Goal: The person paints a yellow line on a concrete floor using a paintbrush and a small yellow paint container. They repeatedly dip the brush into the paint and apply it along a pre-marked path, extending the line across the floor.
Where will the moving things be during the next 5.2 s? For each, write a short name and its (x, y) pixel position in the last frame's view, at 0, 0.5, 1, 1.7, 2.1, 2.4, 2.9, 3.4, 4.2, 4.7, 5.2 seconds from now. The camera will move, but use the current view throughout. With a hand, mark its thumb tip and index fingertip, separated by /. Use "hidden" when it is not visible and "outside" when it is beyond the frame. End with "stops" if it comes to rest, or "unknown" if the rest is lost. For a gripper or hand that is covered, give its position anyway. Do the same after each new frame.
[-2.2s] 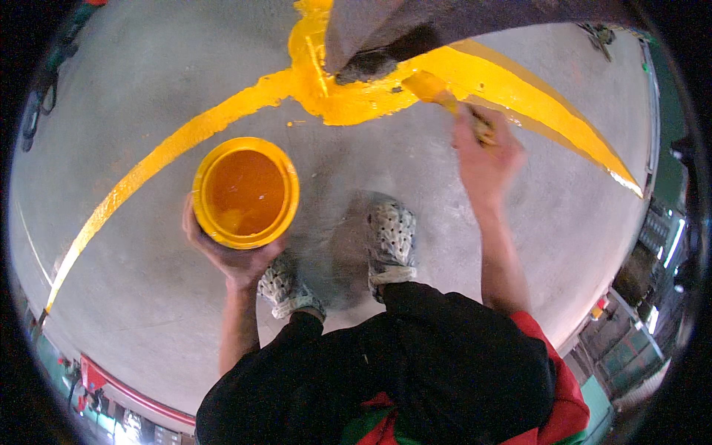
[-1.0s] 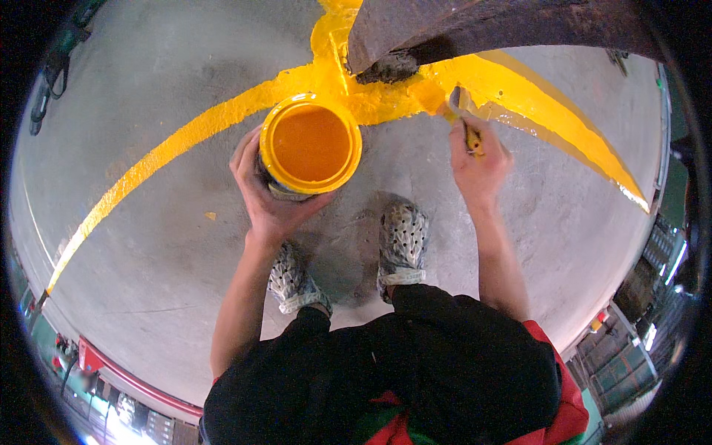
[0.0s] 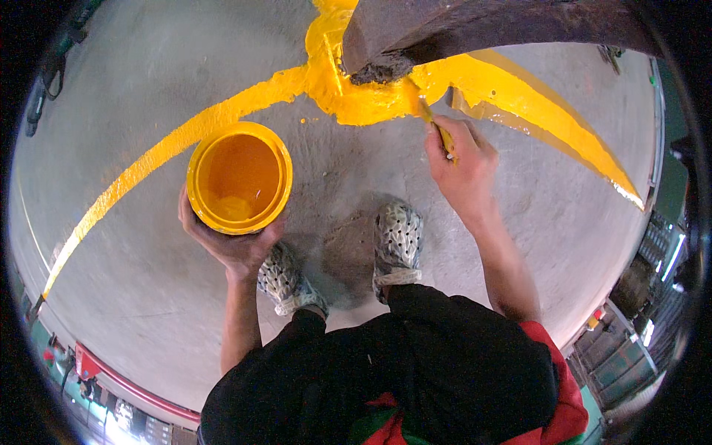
small yellow paint can: hidden (241, 177) (240, 176) (241, 178) (236, 178) (227, 179) (218, 179) (218, 179) (221, 180) (237, 179) (234, 180)
yellow paintbrush: (428, 115) (438, 113) (438, 112) (420, 119) (427, 104) (352, 119) (355, 115) (346, 121) (391, 135) (366, 132) (368, 135)
right hand: (429, 132)/(433, 123) (442, 126)/(446, 116) (444, 124)/(447, 114) (428, 138)/(430, 130) (425, 132)/(428, 120) (366, 152)/(365, 138) (362, 126)/(356, 115) (352, 133)/(343, 117) (408, 149)/(399, 139) (381, 144)/(372, 134) (377, 147)/(371, 138)

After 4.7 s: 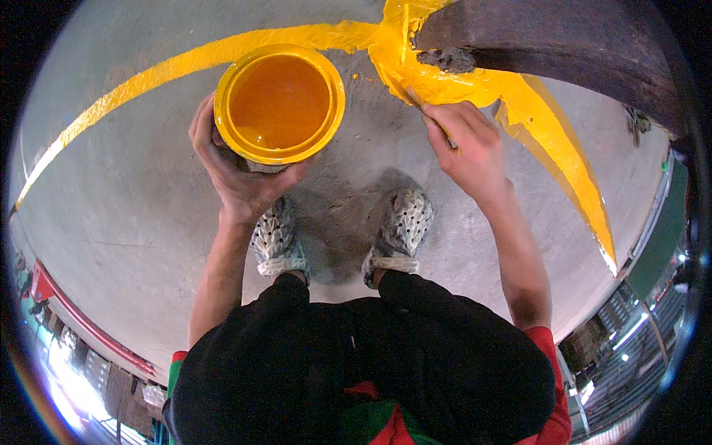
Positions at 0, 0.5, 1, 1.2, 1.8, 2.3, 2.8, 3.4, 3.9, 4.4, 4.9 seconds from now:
small yellow paint can: (279, 107) (275, 107) (278, 108) (276, 107) (276, 106) (278, 108) (174, 113) hidden hidden hidden hidden
yellow paintbrush: (424, 109) (426, 112) (436, 115) (461, 120) (505, 119) (426, 95) (596, 122) hidden hidden hidden hidden
left hand: (309, 156)/(214, 101) (307, 157)/(210, 102) (307, 156)/(217, 102) (306, 155)/(218, 103) (305, 149)/(219, 101) (304, 152)/(224, 105) (243, 217)/(96, 118) unknown
right hand: (433, 126)/(430, 112) (431, 126)/(430, 115) (444, 129)/(444, 117) (468, 136)/(469, 125) (510, 135)/(512, 125) (435, 116)/(436, 103) (653, 230)/(651, 189) unknown

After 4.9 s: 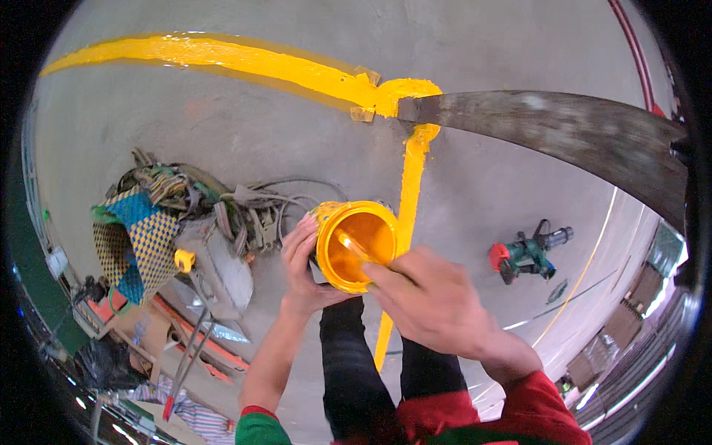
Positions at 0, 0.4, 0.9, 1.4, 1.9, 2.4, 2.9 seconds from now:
small yellow paint can: (355, 246) (366, 162) (376, 144) (349, 143) (334, 159) stops
yellow paintbrush: (365, 257) (395, 176) (402, 165) (407, 144) (395, 134) (392, 132) (393, 128)
left hand: (369, 280)/(316, 240) (365, 187)/(351, 147) (372, 168)/(361, 131) (354, 167)/(329, 134) (342, 185)/(310, 150) stops
right hand: (390, 296)/(374, 268) (410, 189)/(412, 178) (420, 176)/(417, 171) (415, 157)/(418, 154) (392, 144)/(401, 139) (391, 140)/(398, 136) (392, 138)/(399, 134)

